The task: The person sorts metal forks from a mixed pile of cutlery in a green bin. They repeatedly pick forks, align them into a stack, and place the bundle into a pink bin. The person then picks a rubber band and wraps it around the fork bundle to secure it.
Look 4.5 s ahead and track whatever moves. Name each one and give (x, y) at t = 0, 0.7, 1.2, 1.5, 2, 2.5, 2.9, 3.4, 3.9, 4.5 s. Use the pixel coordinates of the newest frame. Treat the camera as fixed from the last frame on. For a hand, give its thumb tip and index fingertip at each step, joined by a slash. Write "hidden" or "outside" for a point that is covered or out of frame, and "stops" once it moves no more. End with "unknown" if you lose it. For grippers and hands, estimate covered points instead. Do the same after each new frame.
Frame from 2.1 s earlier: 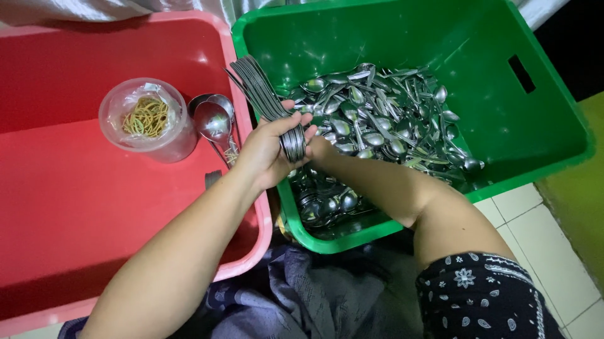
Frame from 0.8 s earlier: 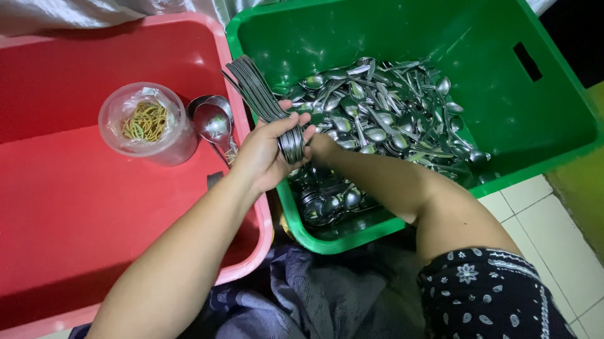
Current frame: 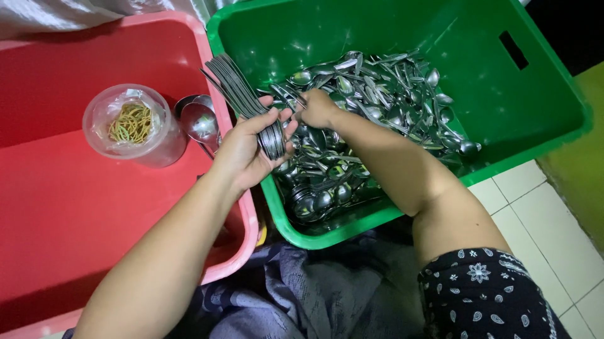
stack of metal forks: (250, 106) (253, 107) (249, 105) (248, 104) (248, 103) (249, 103) (251, 104) (255, 103) (250, 105) (264, 112)
small handful of metal forks: hidden hidden hidden hidden hidden hidden hidden hidden (280, 81) (314, 82)
left hand: (275, 112)/(269, 101) (276, 109)/(270, 100) (273, 109)/(267, 98) (272, 108)/(266, 98) (269, 111)/(264, 97) (271, 111)/(266, 95) (273, 112)/(268, 98) (282, 112)/(274, 100) (280, 117)/(265, 99) (289, 129)/(287, 123)
right hand: (297, 115)/(298, 115) (320, 139)/(326, 133) (321, 141)/(331, 131) (318, 122)/(321, 115) (321, 68)/(332, 60) (385, 9)/(361, 22) (329, 53)/(352, 49) (316, 109)/(321, 110) (283, 109)/(291, 107) (295, 41)/(297, 72)

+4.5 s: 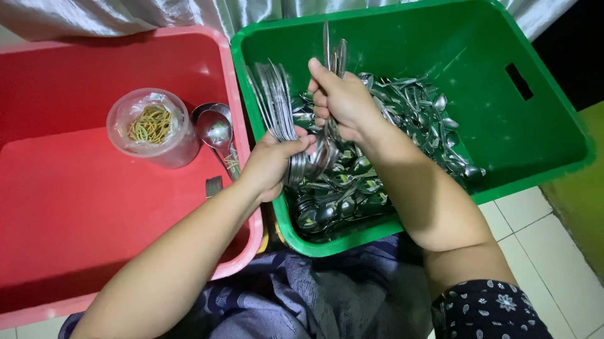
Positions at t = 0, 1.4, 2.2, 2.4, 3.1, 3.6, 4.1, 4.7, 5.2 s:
stack of metal forks: (281, 124) (306, 131) (290, 125) (294, 126) (268, 120) (274, 122) (267, 123) (267, 120) (270, 124)
small handful of metal forks: (330, 99) (336, 88) (303, 123) hidden hidden hidden hidden hidden hidden
left hand: (304, 141)/(302, 135) (326, 173)/(330, 144) (313, 155)/(302, 132) (309, 160)/(311, 128) (292, 134)/(289, 115) (296, 135)/(292, 122) (288, 133)/(285, 117) (286, 135)/(284, 112) (294, 141)/(290, 117)
right hand: (315, 62)/(315, 89) (332, 50)/(319, 48) (291, 79)/(285, 68) (288, 94)/(293, 69) (300, 140)/(305, 147) (283, 148)/(284, 146) (291, 108)/(297, 107) (312, 92)/(314, 91) (311, 154)/(314, 153)

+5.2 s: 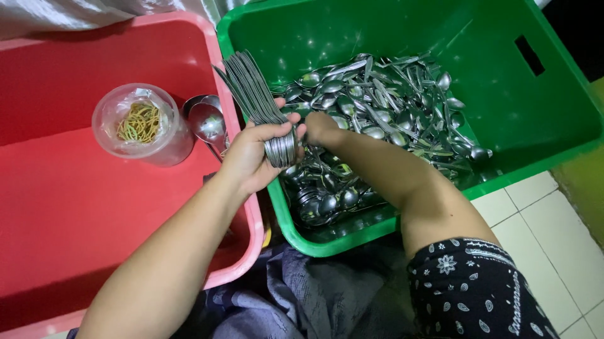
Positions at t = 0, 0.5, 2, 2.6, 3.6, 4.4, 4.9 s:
stack of metal forks: (261, 109) (263, 109) (256, 107) (264, 109) (253, 100) stops
left hand: (287, 127)/(282, 101) (288, 125)/(282, 105) (285, 125)/(278, 100) (291, 127)/(283, 103) (278, 119)/(275, 93) (282, 121)/(277, 95) (289, 126)/(274, 96)
right hand: (309, 138)/(312, 137) (305, 129)/(306, 130) (309, 131)/(317, 132) (310, 156)/(325, 155) (306, 81)/(312, 89) (301, 153)/(301, 146) (310, 111)/(315, 115)

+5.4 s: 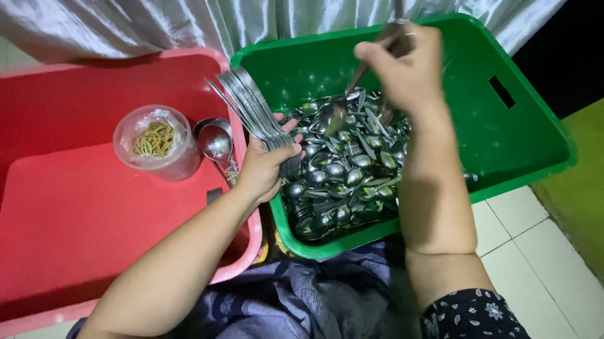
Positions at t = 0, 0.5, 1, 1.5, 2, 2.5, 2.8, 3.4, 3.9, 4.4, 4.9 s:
stack of metal forks: (264, 122) (286, 124) (288, 125) (284, 132) (279, 134) (301, 133) (300, 136) (293, 135) (305, 147) (292, 135) (291, 137)
small handful of metal forks: (394, 52) (321, 120) (316, 119) (305, 125) (304, 130) hidden hidden hidden hidden hidden hidden
left hand: (296, 153)/(279, 117) (314, 155)/(300, 129) (312, 149)/(299, 133) (303, 152)/(295, 138) (301, 147)/(291, 134) (319, 178)/(312, 148) (315, 176)/(311, 153) (314, 164)/(311, 143) (321, 192)/(324, 170) (315, 187)/(309, 151) (313, 197)/(311, 151)
right hand: (362, 51)/(375, 52) (299, 69)/(304, 87) (307, 76)/(302, 83) (307, 74)/(294, 76) (284, 117)/(285, 85) (301, 73)/(301, 86) (299, 79)/(296, 96) (285, 94)/(295, 116) (288, 84)/(289, 101) (307, 76)/(291, 77) (300, 110)/(299, 98)

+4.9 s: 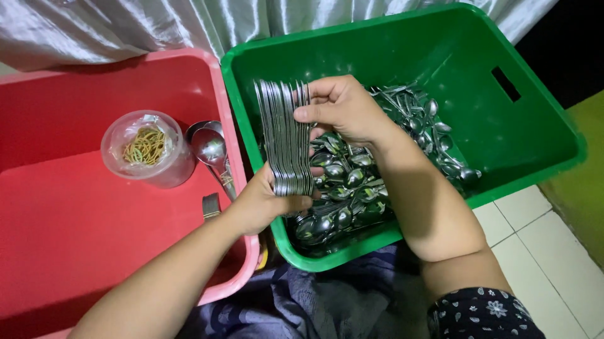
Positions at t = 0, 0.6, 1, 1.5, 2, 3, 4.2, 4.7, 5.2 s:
left hand: (312, 201)/(309, 154) (314, 200)/(308, 161) (314, 198)/(308, 159) (314, 200)/(305, 146) (313, 196)/(307, 146) (311, 193)/(304, 145) stops

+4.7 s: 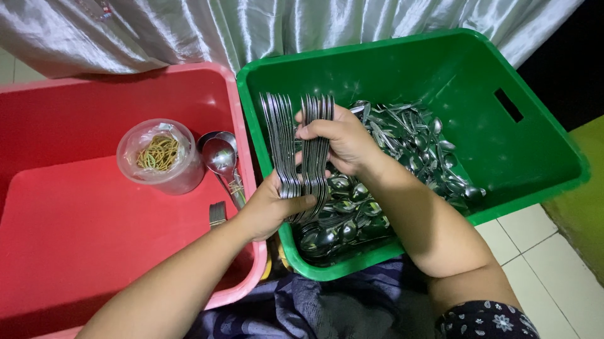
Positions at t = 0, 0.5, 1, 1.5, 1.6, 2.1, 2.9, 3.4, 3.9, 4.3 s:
stack of metal forks: (299, 158) (301, 158) (303, 159) (304, 159) (304, 159) (306, 159) (310, 160) (309, 162) (311, 171) (199, 167)
left hand: (314, 199)/(305, 151) (313, 199)/(307, 153) (318, 202)/(308, 151) (313, 192)/(308, 153) (310, 193)/(308, 163) (310, 193)/(305, 156) (316, 198)/(316, 165) (314, 188)/(321, 177) (324, 194)/(325, 188) (230, 173)/(238, 170)
right hand: (302, 131)/(302, 116) (295, 131)/(300, 123) (295, 134)/(299, 124) (294, 131)/(301, 125) (294, 131)/(301, 123) (296, 136)/(296, 116) (295, 135)/(295, 115) (293, 134)/(294, 118) (308, 101)/(299, 127) (206, 75)/(180, 104)

